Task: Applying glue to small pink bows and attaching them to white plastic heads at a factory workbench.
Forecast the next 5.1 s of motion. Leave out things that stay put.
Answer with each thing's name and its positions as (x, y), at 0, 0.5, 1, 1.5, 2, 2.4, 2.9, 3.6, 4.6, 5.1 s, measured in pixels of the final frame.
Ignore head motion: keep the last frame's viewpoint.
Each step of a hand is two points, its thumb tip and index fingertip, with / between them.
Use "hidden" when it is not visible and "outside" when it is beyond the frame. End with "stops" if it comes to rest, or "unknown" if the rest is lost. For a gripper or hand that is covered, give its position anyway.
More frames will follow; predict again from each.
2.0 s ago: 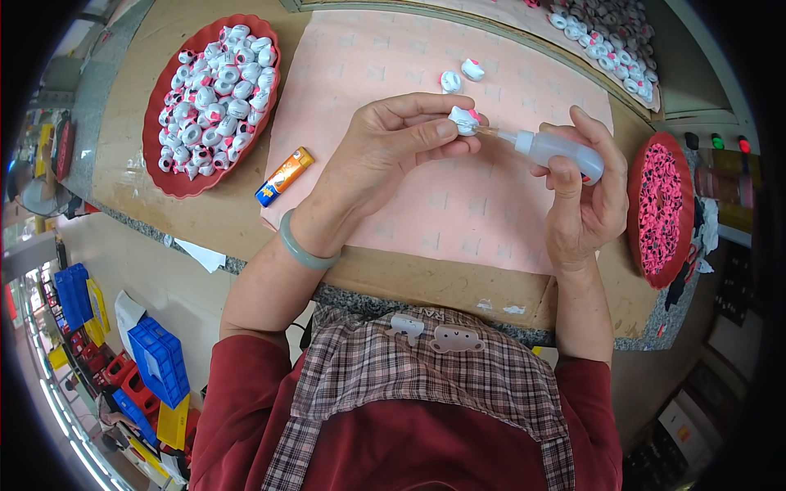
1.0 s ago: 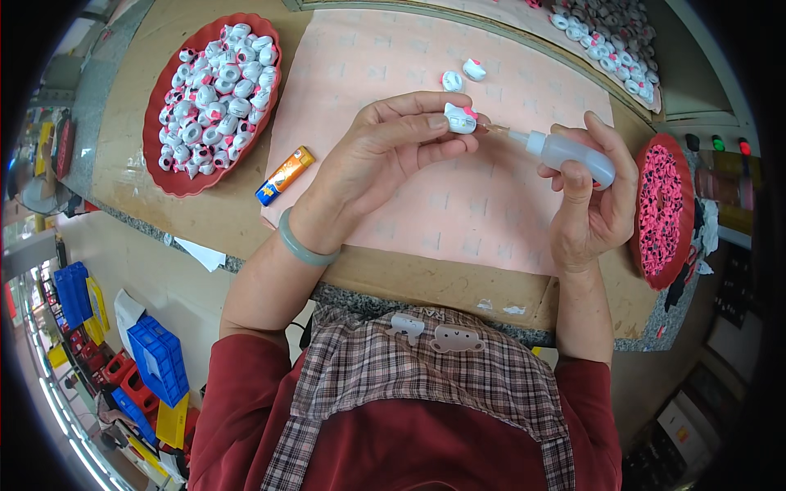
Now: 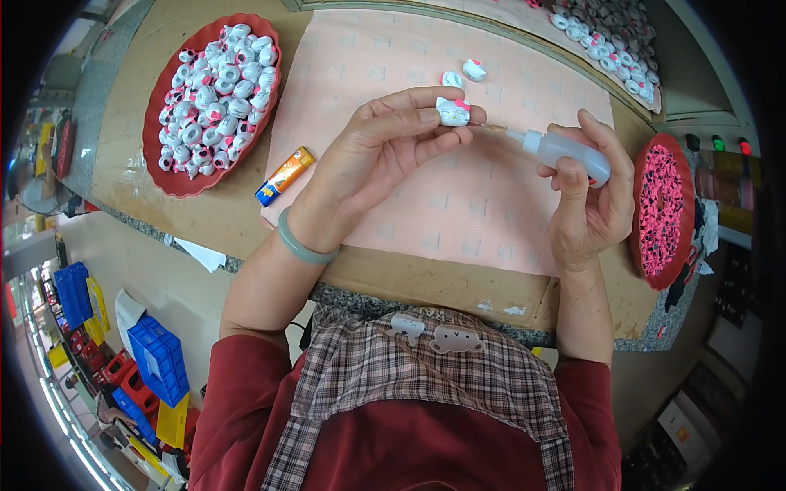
translucent glue bottle: (566, 155) (566, 144) (553, 81) outside (557, 10) (562, 97) (546, 150) (529, 167) (524, 158) (519, 146)
white plastic cat head: (453, 112) (459, 113) (450, 112) (459, 116) (458, 116) (457, 117) (474, 128) (473, 138) (473, 144) (471, 144)
small pink and black bow: hidden hidden hidden hidden outside (519, 79) (487, 144) (479, 148) (477, 155) (474, 154)
left hand: (429, 111)/(459, 92) (437, 114)/(463, 93) (429, 113)/(457, 95) (438, 118)/(467, 98) (439, 115)/(466, 102) (436, 115)/(463, 101) (466, 135)/(477, 110) (471, 150)/(483, 124) (473, 156)/(484, 131) (472, 156)/(483, 136)
right hand: (568, 155)/(586, 111) (570, 144)/(581, 105) (536, 82)/(546, 70) outside outside/(521, 0) (537, 73)/(528, 71) (505, 147)/(503, 138) (485, 154)/(496, 146) (484, 157)/(499, 138) (482, 160)/(496, 142)

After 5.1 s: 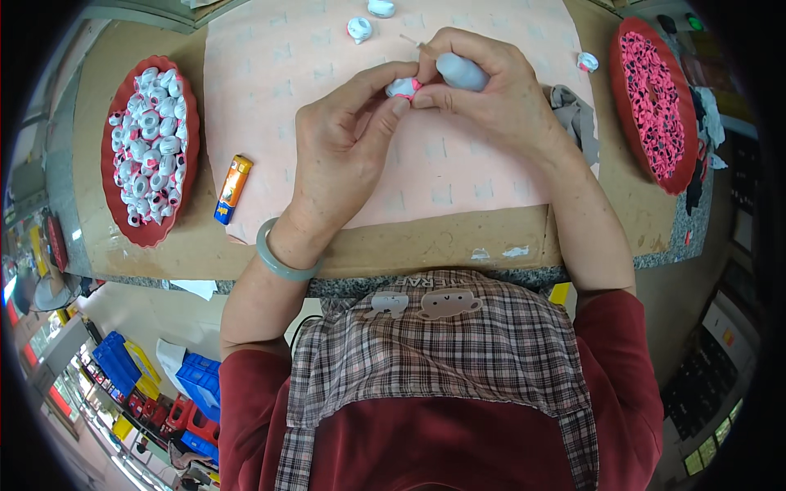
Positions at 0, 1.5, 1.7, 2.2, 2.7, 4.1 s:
translucent glue bottle: (461, 71) (464, 73) (468, 76) (452, 79) (468, 73) (482, 37)
white plastic cat head: (403, 88) (391, 77) (389, 76) (391, 83) (336, 63) hidden
white plastic cat head: (359, 28) (359, 28) (359, 28) (359, 28) (359, 28) (367, 44)
small pink and black bow: (410, 97) (395, 86) (392, 84) hidden hidden hidden
left hand: (406, 101)/(412, 74) (377, 89)/(393, 57) (366, 84)/(397, 56) (388, 90)/(396, 63) (335, 76)/(337, 45) (383, 47)/(392, 24)
right hand: (424, 101)/(432, 75) (410, 89)/(422, 58) (416, 94)/(423, 58) (409, 95)/(416, 70) (428, 75)/(417, 56) (468, 33)/(456, 1)

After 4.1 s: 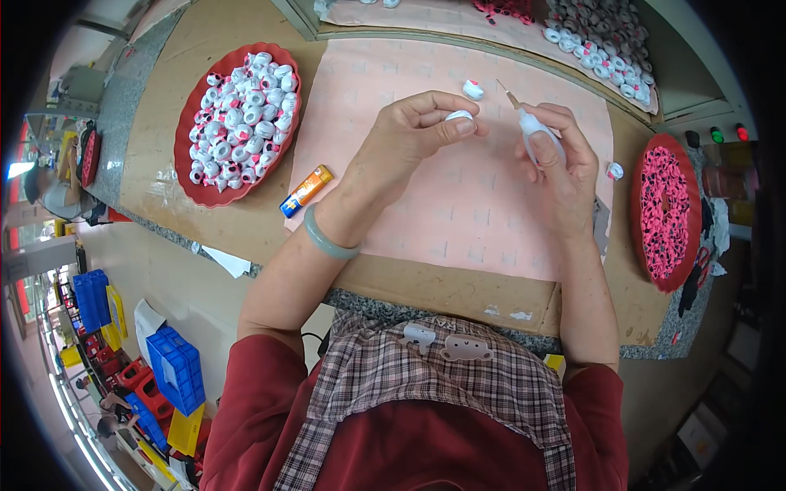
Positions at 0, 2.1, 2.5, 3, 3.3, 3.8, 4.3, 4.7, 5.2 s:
translucent glue bottle: (540, 137) (560, 152) (561, 151) (560, 152) (557, 152) (557, 151) (565, 150) stops
white plastic cat head: (459, 118) (472, 134) (469, 132) (468, 130) (467, 129) (471, 133) (468, 130) stops
right hand: (531, 132)/(530, 104) (553, 153)/(579, 109) (553, 152)/(579, 108) (549, 154)/(575, 111) (548, 155)/(572, 112) (551, 150)/(574, 111) (563, 150)/(584, 108) stops

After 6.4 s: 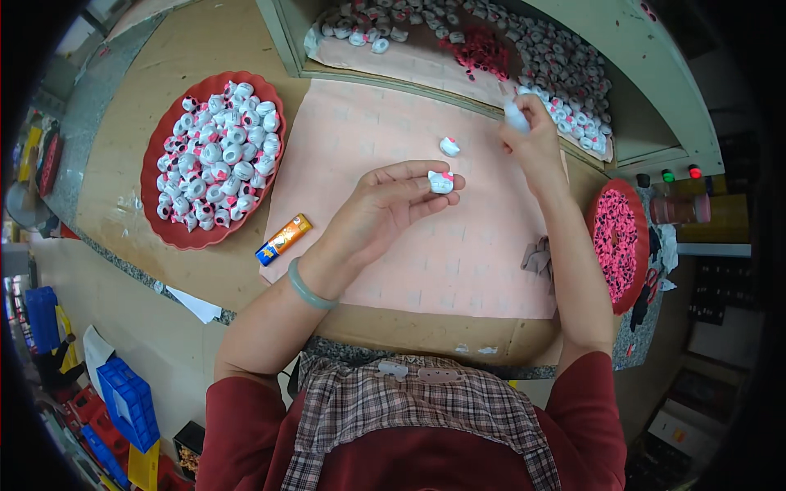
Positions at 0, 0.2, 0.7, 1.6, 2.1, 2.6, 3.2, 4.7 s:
translucent glue bottle: (517, 118) (503, 75) (501, 89) (515, 221) (504, 225) (501, 227) (487, 213) (445, 322)
white plastic cat head: (441, 182) (441, 181) (443, 183) (461, 204) (457, 206) (456, 211) (443, 198) (400, 311)
small pink and black bow: hidden hidden (470, 86) (464, 217) (461, 215) (460, 221) hidden hidden
left hand: (425, 182)/(446, 168) (426, 179)/(446, 167) (428, 181)/(448, 166) (455, 209)/(466, 194) (458, 218)/(467, 197) (455, 221)/(467, 200) (448, 209)/(458, 194) (398, 325)/(408, 309)
right hand: (496, 120)/(506, 107) (482, 83)/(491, 79) (475, 96)/(479, 94) (478, 221)/(479, 214) (472, 218)/(481, 211) (465, 219)/(480, 207) (457, 210)/(467, 201) (413, 315)/(422, 308)

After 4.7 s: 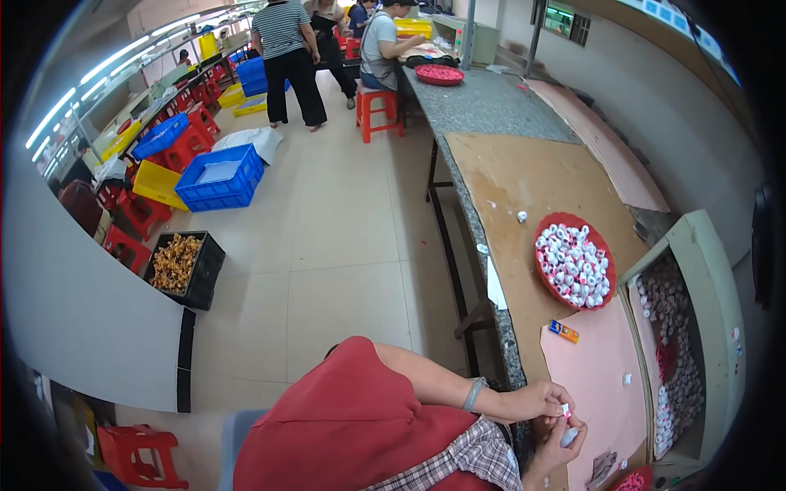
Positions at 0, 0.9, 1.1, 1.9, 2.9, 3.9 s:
translucent glue bottle: (569, 436) (564, 433) (563, 432) (569, 419) (606, 455) (619, 441)
white plastic cat head: (565, 410) (549, 409) (555, 405) (559, 394) hidden hidden
left hand: (562, 413)/(572, 411) (549, 410)/(557, 410) (553, 407)/(558, 408) (557, 399)/(561, 398) (607, 279)/(617, 270) (621, 383)/(627, 386)

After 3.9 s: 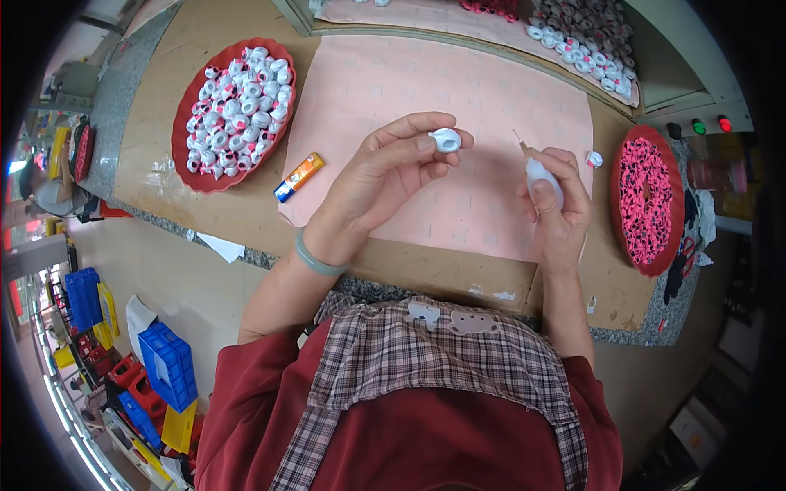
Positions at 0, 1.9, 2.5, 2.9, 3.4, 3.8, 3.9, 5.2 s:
translucent glue bottle: (543, 183) (548, 189) (541, 189) (542, 191) (546, 194) (548, 194) (549, 194) (538, 129)
white plastic cat head: (445, 140) (452, 165) (454, 169) (454, 173) (451, 174) (448, 175) (445, 172) (429, 143)
left hand: (427, 138)/(451, 119) (445, 175)/(454, 148) (447, 176)/(457, 150) (443, 177)/(457, 156) (432, 171)/(453, 154) (427, 172)/(451, 153) (422, 171)/(449, 151) (416, 151)/(433, 129)
right hand: (532, 180)/(541, 155) (544, 194)/(570, 147) (534, 191)/(558, 147) (534, 197)/(560, 153) (536, 201)/(562, 157) (546, 199)/(571, 154) (547, 200)/(573, 155) (526, 129)/(533, 117)

